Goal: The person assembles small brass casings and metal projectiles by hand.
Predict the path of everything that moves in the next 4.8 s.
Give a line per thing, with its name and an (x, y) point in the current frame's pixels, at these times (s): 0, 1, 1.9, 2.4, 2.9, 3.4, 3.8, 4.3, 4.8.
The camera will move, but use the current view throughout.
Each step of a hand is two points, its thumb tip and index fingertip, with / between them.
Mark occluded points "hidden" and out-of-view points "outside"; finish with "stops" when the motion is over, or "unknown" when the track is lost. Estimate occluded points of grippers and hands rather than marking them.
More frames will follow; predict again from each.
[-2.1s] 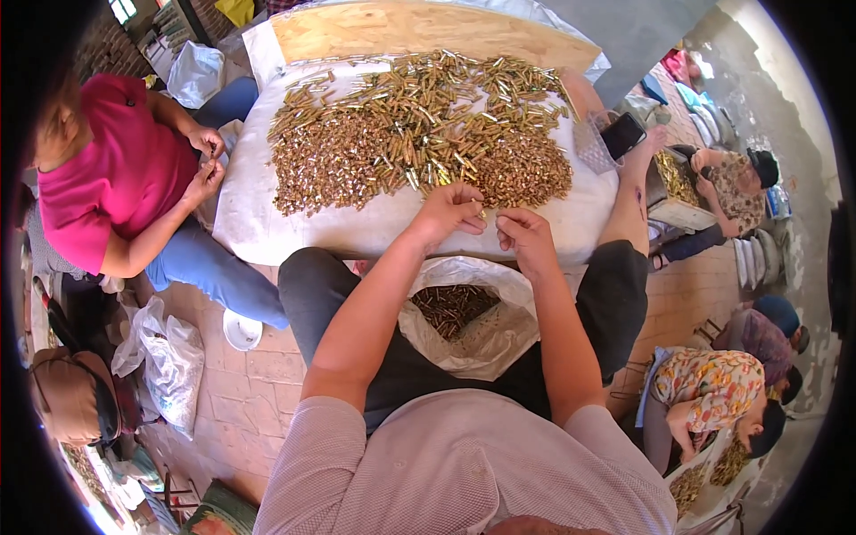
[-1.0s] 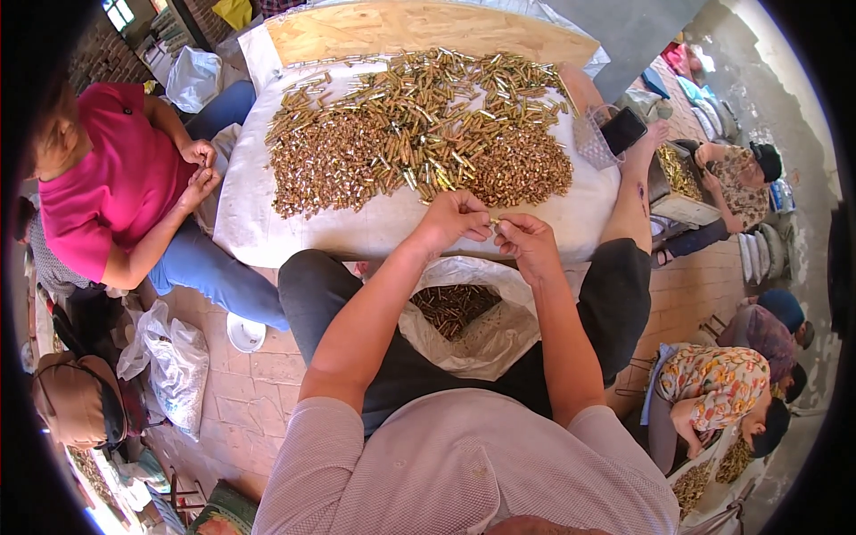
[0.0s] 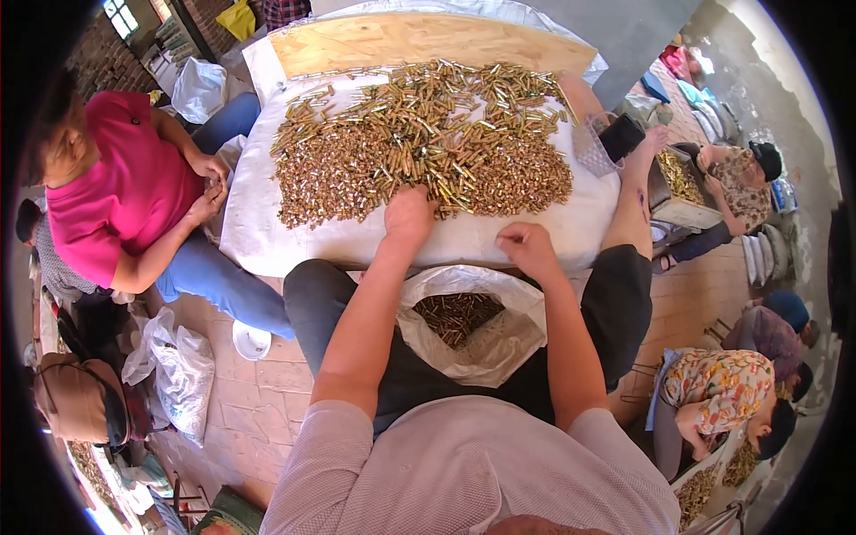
brass casing: hidden (473, 215) (483, 222) (495, 228) (492, 227) hidden hidden hidden hidden
brass casing: hidden hidden hidden hidden hidden hidden (443, 212) (450, 207) (473, 219)
left hand: (431, 204)/(419, 197) (466, 219)/(471, 213) (476, 225)/(481, 220) (487, 228)/(492, 227) (484, 228)/(487, 226) (421, 217)/(427, 212) (431, 219)/(431, 212) (448, 203)/(453, 194) (464, 210)/(464, 211)
right hand: (500, 240)/(501, 238) (495, 219)/(493, 213) (495, 223)/(490, 219) (502, 226)/(497, 216) (502, 226)/(496, 219) (488, 258)/(487, 259) (520, 214)/(522, 208) (514, 218)/(514, 213) (488, 222)/(487, 217)

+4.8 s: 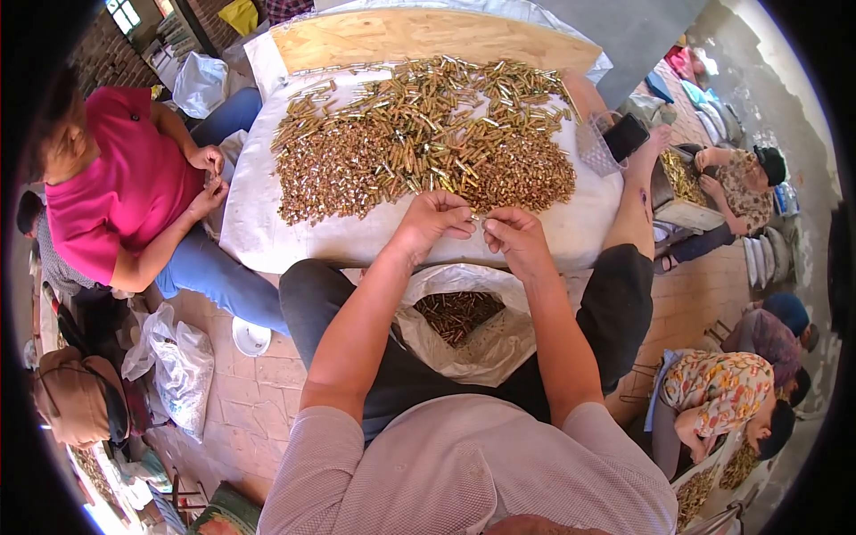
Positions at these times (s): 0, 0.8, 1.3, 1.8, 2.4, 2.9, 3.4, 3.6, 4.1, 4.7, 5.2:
brass casing: hidden hidden hidden hidden (442, 185) (481, 209) (486, 216) (487, 220) (491, 221) (493, 227) (496, 231)
left hand: (468, 208)/(467, 209) (472, 214)/(470, 212) (482, 216)/(481, 214) (417, 193)/(401, 183) (443, 193)/(442, 182) (473, 210)/(478, 204) (478, 216)/(481, 213) (479, 219)/(481, 217) (485, 220)/(486, 220) (484, 226)/(484, 224) (490, 229)/(491, 228)
right hand: (492, 221)/(490, 215) (492, 221)/(489, 220) (496, 224)/(495, 216) (471, 270)/(472, 270) (520, 213)/(519, 209) (504, 208)/(502, 205) (500, 213)/(496, 212) (499, 215)/(495, 214) (501, 221)/(495, 215) (506, 223)/(503, 227) (508, 228)/(505, 232)

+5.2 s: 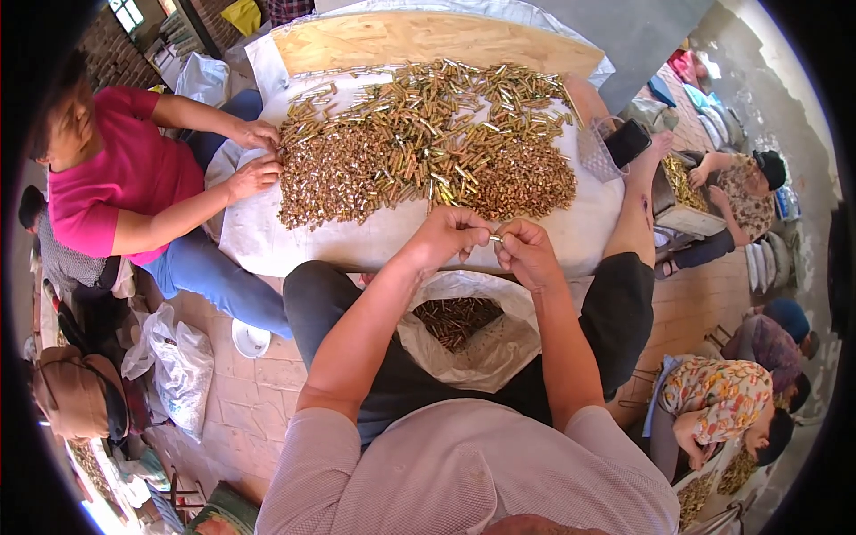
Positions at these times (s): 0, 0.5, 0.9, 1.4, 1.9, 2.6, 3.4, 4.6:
brass casing: (495, 238) (498, 238) (495, 231) (498, 229) (450, 299) hidden hidden hidden
brass casing: hidden hidden hidden hidden hidden (436, 195) (463, 207) (484, 225)
left hand: (488, 235)/(490, 235) (491, 236)/(492, 235) (489, 231)/(491, 227) (490, 229)/(492, 226) (423, 197)/(413, 189) (433, 187)/(432, 188) (461, 212)/(457, 209) (479, 226)/(478, 223)
right hand: (506, 236)/(504, 239) (510, 234)/(506, 237) (510, 231)/(502, 226) (511, 226)/(502, 221) (463, 280)/(461, 281) (514, 220)/(510, 217) (498, 226)/(499, 218) (495, 216)/(492, 221)

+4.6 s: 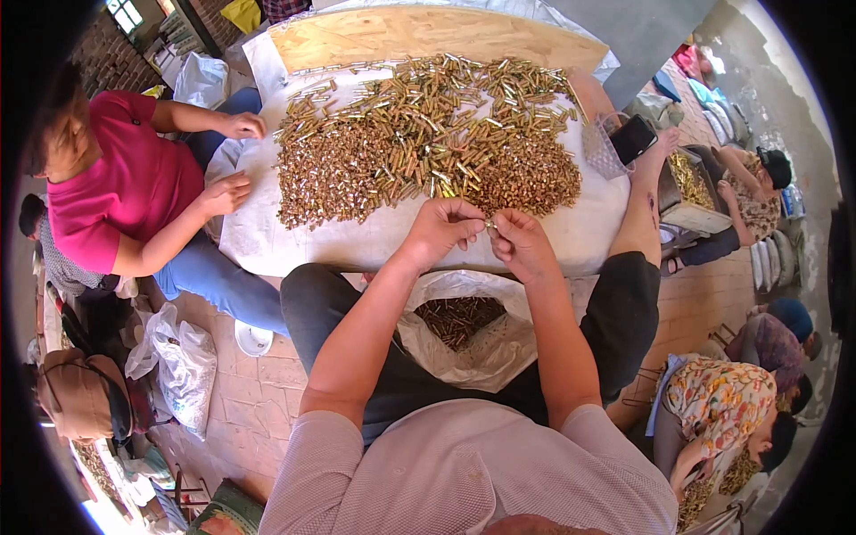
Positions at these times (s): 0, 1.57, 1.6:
left hand: (482, 224)/(482, 221) (428, 183)/(420, 180) (428, 182)/(421, 180)
right hand: (500, 214)/(495, 219) (508, 218)/(511, 209) (507, 218)/(510, 208)

